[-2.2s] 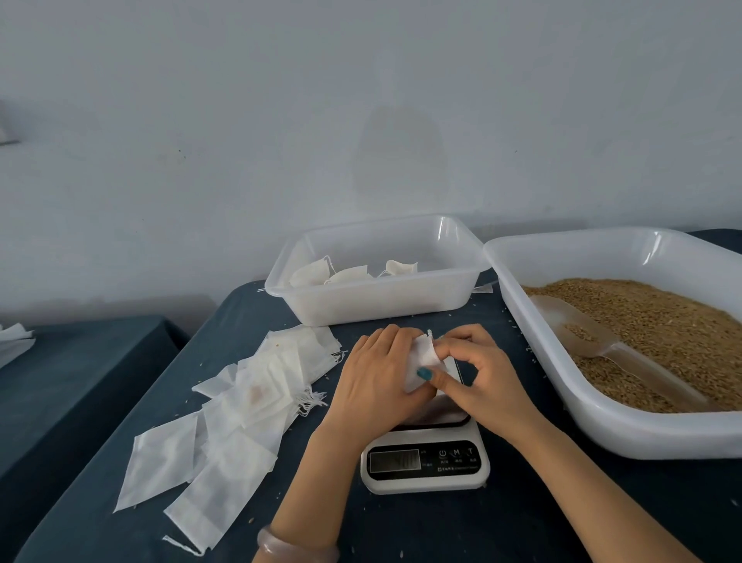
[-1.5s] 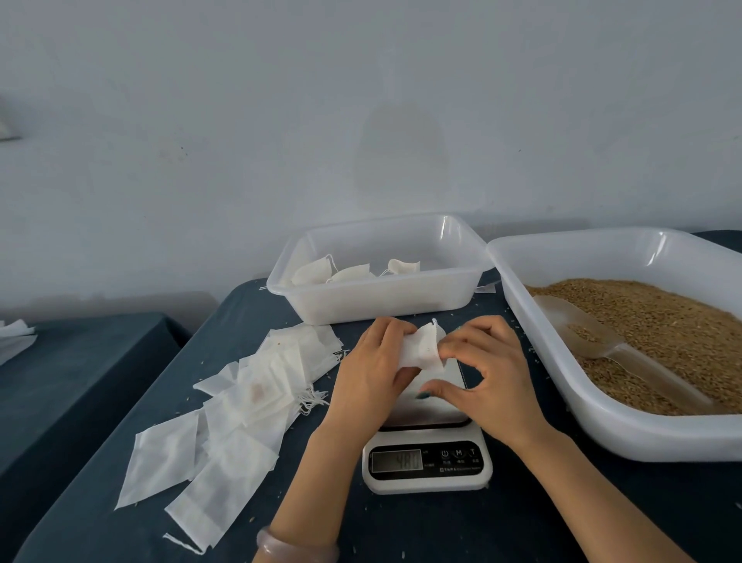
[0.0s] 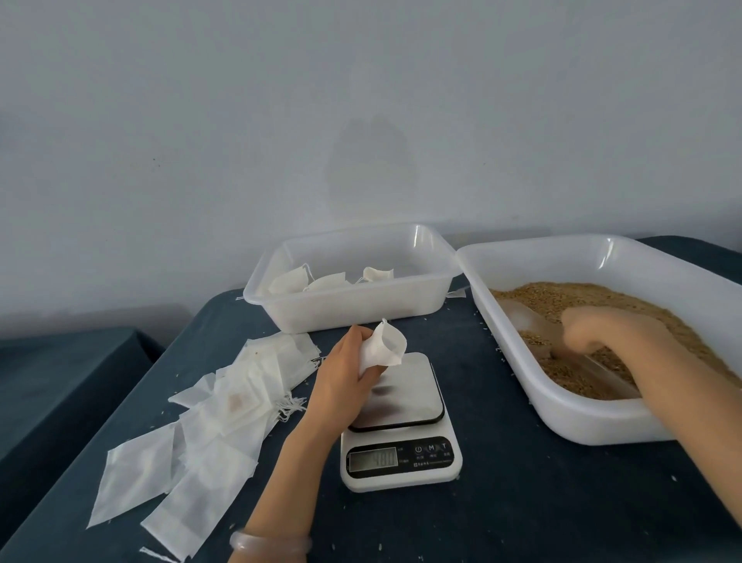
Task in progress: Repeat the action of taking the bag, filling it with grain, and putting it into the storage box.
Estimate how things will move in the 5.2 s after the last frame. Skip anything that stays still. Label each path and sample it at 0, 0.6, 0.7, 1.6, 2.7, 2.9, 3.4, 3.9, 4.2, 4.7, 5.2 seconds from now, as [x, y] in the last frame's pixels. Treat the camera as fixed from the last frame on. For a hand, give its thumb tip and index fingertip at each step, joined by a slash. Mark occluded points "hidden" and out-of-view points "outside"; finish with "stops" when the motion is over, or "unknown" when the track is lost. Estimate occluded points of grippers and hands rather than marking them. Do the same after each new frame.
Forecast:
clear plastic scoop: [547, 334] [550, 324] [537, 333] [488, 270] [432, 311] [428, 311] [430, 302] [435, 295] [465, 273] [539, 340] [540, 339]
white drawstring bag: [380, 352] [375, 349] [375, 349] [371, 351] [382, 361] [381, 361] [377, 359] [375, 358] [371, 355] [399, 340] [377, 377]
left hand: [379, 362]/[375, 345] [379, 358]/[372, 343] [378, 357]/[373, 343] [378, 361]/[377, 339] [405, 367]/[393, 338] [406, 364]/[393, 339] [400, 360]/[389, 338] [393, 347]/[389, 339] [379, 326]/[388, 338] [382, 316]/[389, 313] [360, 327]/[369, 332]
right hand: [580, 341]/[578, 342] [577, 344]/[572, 322] [549, 349]/[547, 331] [518, 281]/[513, 288] [460, 297]/[449, 276] [458, 292]/[445, 270] [463, 281]/[453, 258] [474, 282]/[465, 273] [498, 279]/[491, 274] [559, 338]/[575, 338] [454, 290]/[441, 286]

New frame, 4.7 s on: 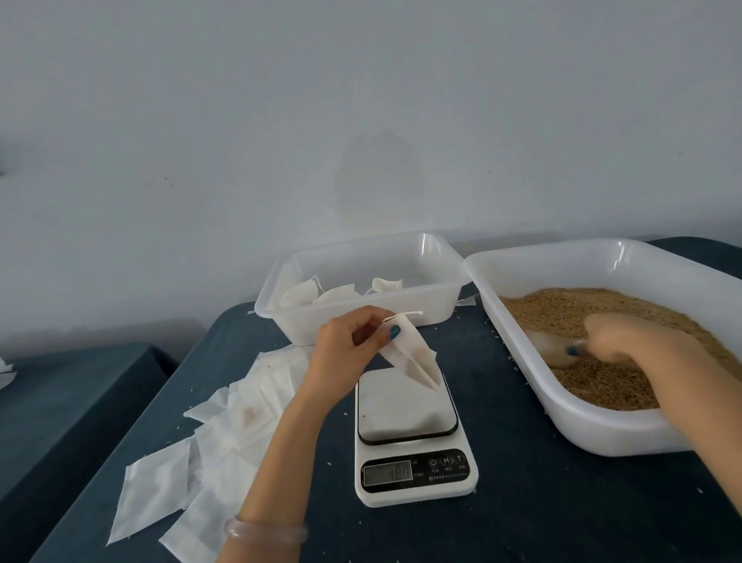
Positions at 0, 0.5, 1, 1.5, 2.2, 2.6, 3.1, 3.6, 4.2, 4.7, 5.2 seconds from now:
white drawstring bag: [410, 352] [389, 389] [385, 389] [385, 389] [399, 263] hidden hidden hidden hidden hidden hidden
white drawstring bag with brown stain: [247, 416] [247, 416] [247, 416] [247, 416] [247, 416] [247, 416] [247, 416] [248, 417] [253, 413] [373, 338] [419, 354]
left hand: [393, 328]/[399, 325] [371, 340]/[380, 344] [328, 344]/[334, 346] [347, 340]/[341, 389] [387, 230]/[394, 231] [402, 292]/[412, 283] [308, 341]/[297, 334] [247, 445]/[227, 399] [239, 389]/[232, 390] [356, 345]/[361, 331] [403, 346]/[397, 319]
right hand: [573, 346]/[590, 346] [464, 301]/[451, 296] [463, 349]/[469, 372] [459, 356]/[465, 377] [456, 359]/[463, 380] [456, 361]/[466, 382] [455, 361]/[463, 382] [455, 362]/[464, 383] [454, 361]/[463, 382] [435, 359]/[432, 375] [434, 358]/[424, 364]

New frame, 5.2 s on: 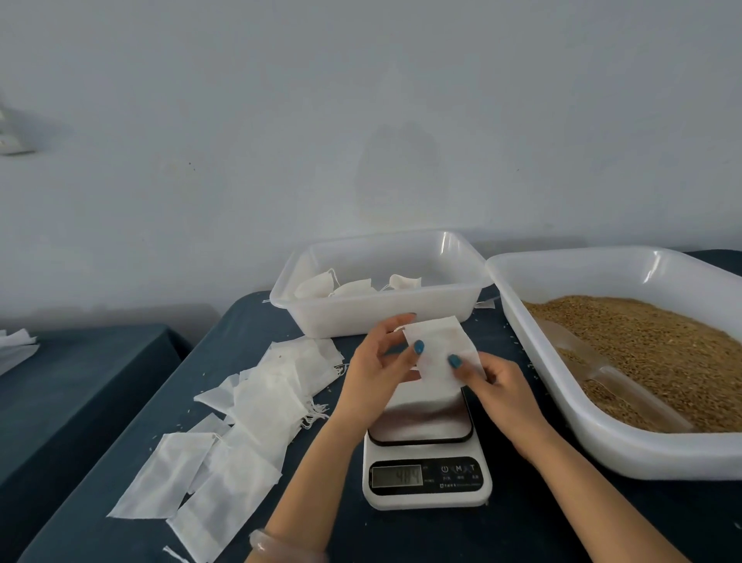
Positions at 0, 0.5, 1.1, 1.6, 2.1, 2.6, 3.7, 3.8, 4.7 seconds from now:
clear plastic scoop: [583, 355] [583, 355] [583, 355] [583, 355] [583, 355] [583, 355] [579, 353] [575, 351] [561, 322]
white drawstring bag with brown stain: [438, 355] [437, 360] [429, 368] [408, 385] [399, 394] [403, 373] [401, 364] [401, 363] [406, 365]
left hand: [420, 346]/[415, 318] [404, 339]/[402, 330] [407, 341]/[414, 340] [400, 337]/[406, 356] [402, 332]/[412, 327] [425, 384]/[418, 367] [411, 376]/[400, 357] [410, 376]/[400, 354] [415, 381]/[401, 364]
right hand: [451, 360]/[440, 366] [447, 368]/[438, 356] [439, 373]/[433, 362] [430, 349]/[415, 354] [404, 372]/[411, 367] [407, 366]/[406, 357] [593, 371]/[607, 364] [577, 361]/[601, 357] [564, 334]/[569, 345]

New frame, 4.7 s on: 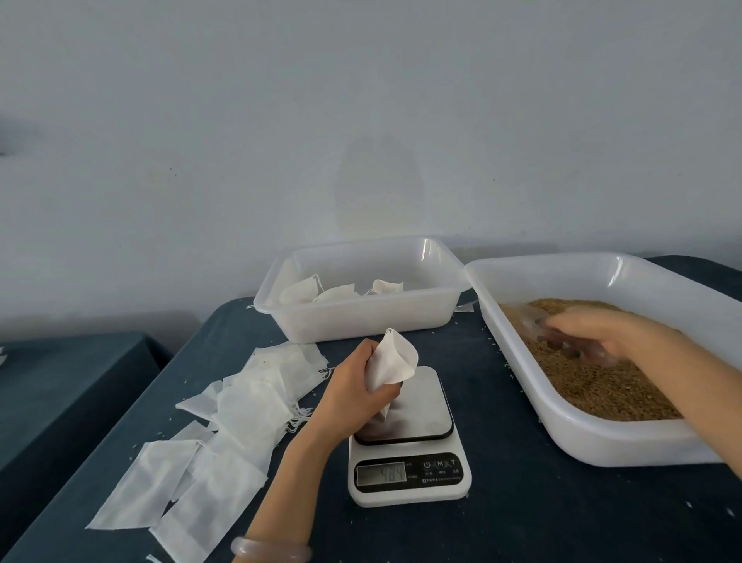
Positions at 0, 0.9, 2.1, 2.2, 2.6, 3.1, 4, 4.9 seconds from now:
clear plastic scoop: [533, 323] [460, 294] [430, 318] [430, 318] [440, 315] [541, 320] [550, 350] [550, 350]
white drawstring bag with brown stain: [390, 366] [379, 362] [389, 382] [388, 382] [383, 378] [384, 370] [393, 395] [397, 395]
left hand: [398, 382]/[385, 366] [388, 376]/[388, 363] [410, 387]/[407, 355] [410, 386]/[405, 356] [404, 369]/[399, 355] [382, 342]/[386, 357] [322, 330]/[338, 342] [380, 368]/[371, 387]
right hand: [537, 334]/[542, 345] [505, 299]/[489, 286] [465, 284]/[448, 273] [466, 284]/[449, 274] [483, 302]/[467, 305] [559, 322]/[574, 332] [449, 350]/[446, 359] [461, 358]/[462, 381]

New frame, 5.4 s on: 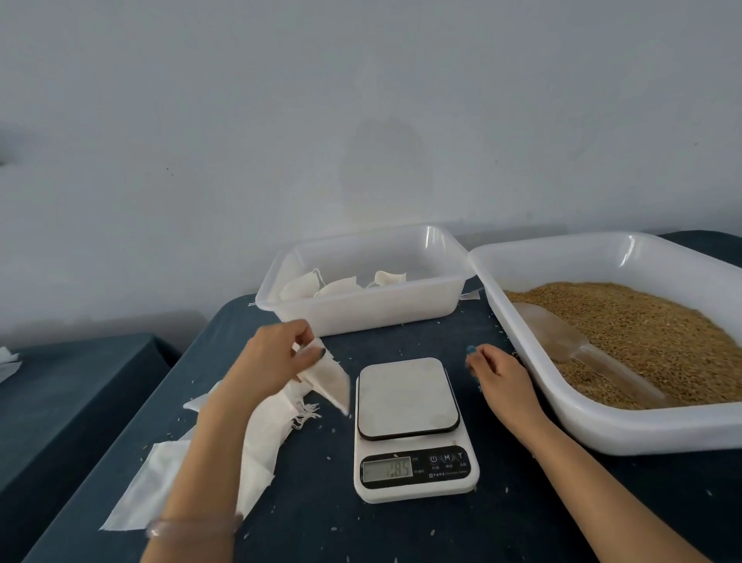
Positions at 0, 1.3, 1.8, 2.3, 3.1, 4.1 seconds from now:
white drawstring bag: [145, 485] [145, 485] [151, 482] [181, 412] [405, 377] [411, 384]
left hand: [320, 351]/[307, 355] [286, 311]/[292, 314] [189, 465]/[160, 432] [192, 389]/[170, 394] [403, 347]/[395, 363] [415, 361]/[410, 350]
right hand: [468, 349]/[466, 371] [462, 354]/[463, 376] [463, 355]/[463, 378] [462, 355]/[462, 377] [446, 350]/[432, 350] [435, 369]/[438, 361]

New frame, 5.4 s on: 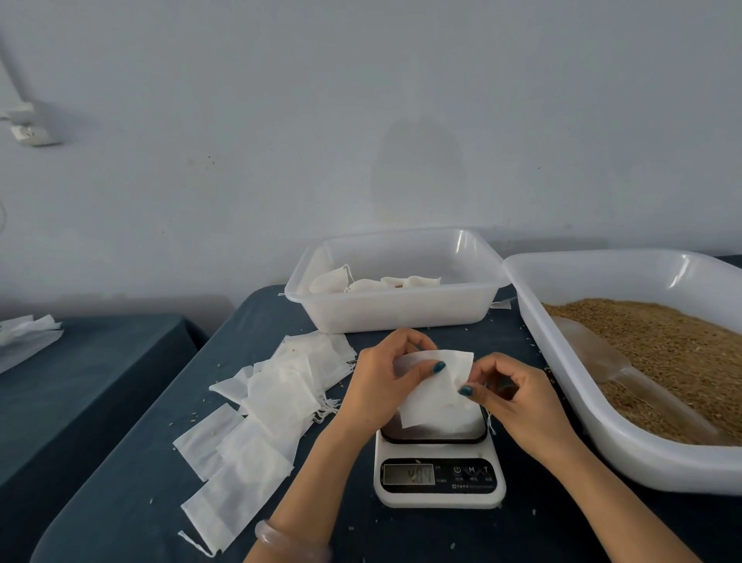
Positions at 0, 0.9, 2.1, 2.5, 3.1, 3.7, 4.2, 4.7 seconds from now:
clear plastic scoop: [599, 355] [599, 355] [599, 355] [598, 355] [610, 311] [569, 314] [526, 272] [470, 326]
white drawstring bag: [437, 389] [446, 383] [415, 355] [414, 357] [415, 357] [410, 352] [402, 352] [403, 351]
left hand: [440, 358]/[435, 347] [472, 409]/[449, 344] [424, 367]/[405, 345] [423, 368]/[406, 347] [421, 368]/[405, 351] [419, 362]/[401, 358] [415, 361]/[408, 352] [417, 359]/[405, 353]
right hand: [459, 390]/[465, 385] [462, 381]/[467, 356] [565, 312]/[568, 290] [624, 371]/[639, 373] [652, 332]/[651, 319] [585, 313]/[600, 337] [574, 292]/[561, 289] [520, 307]/[498, 299]

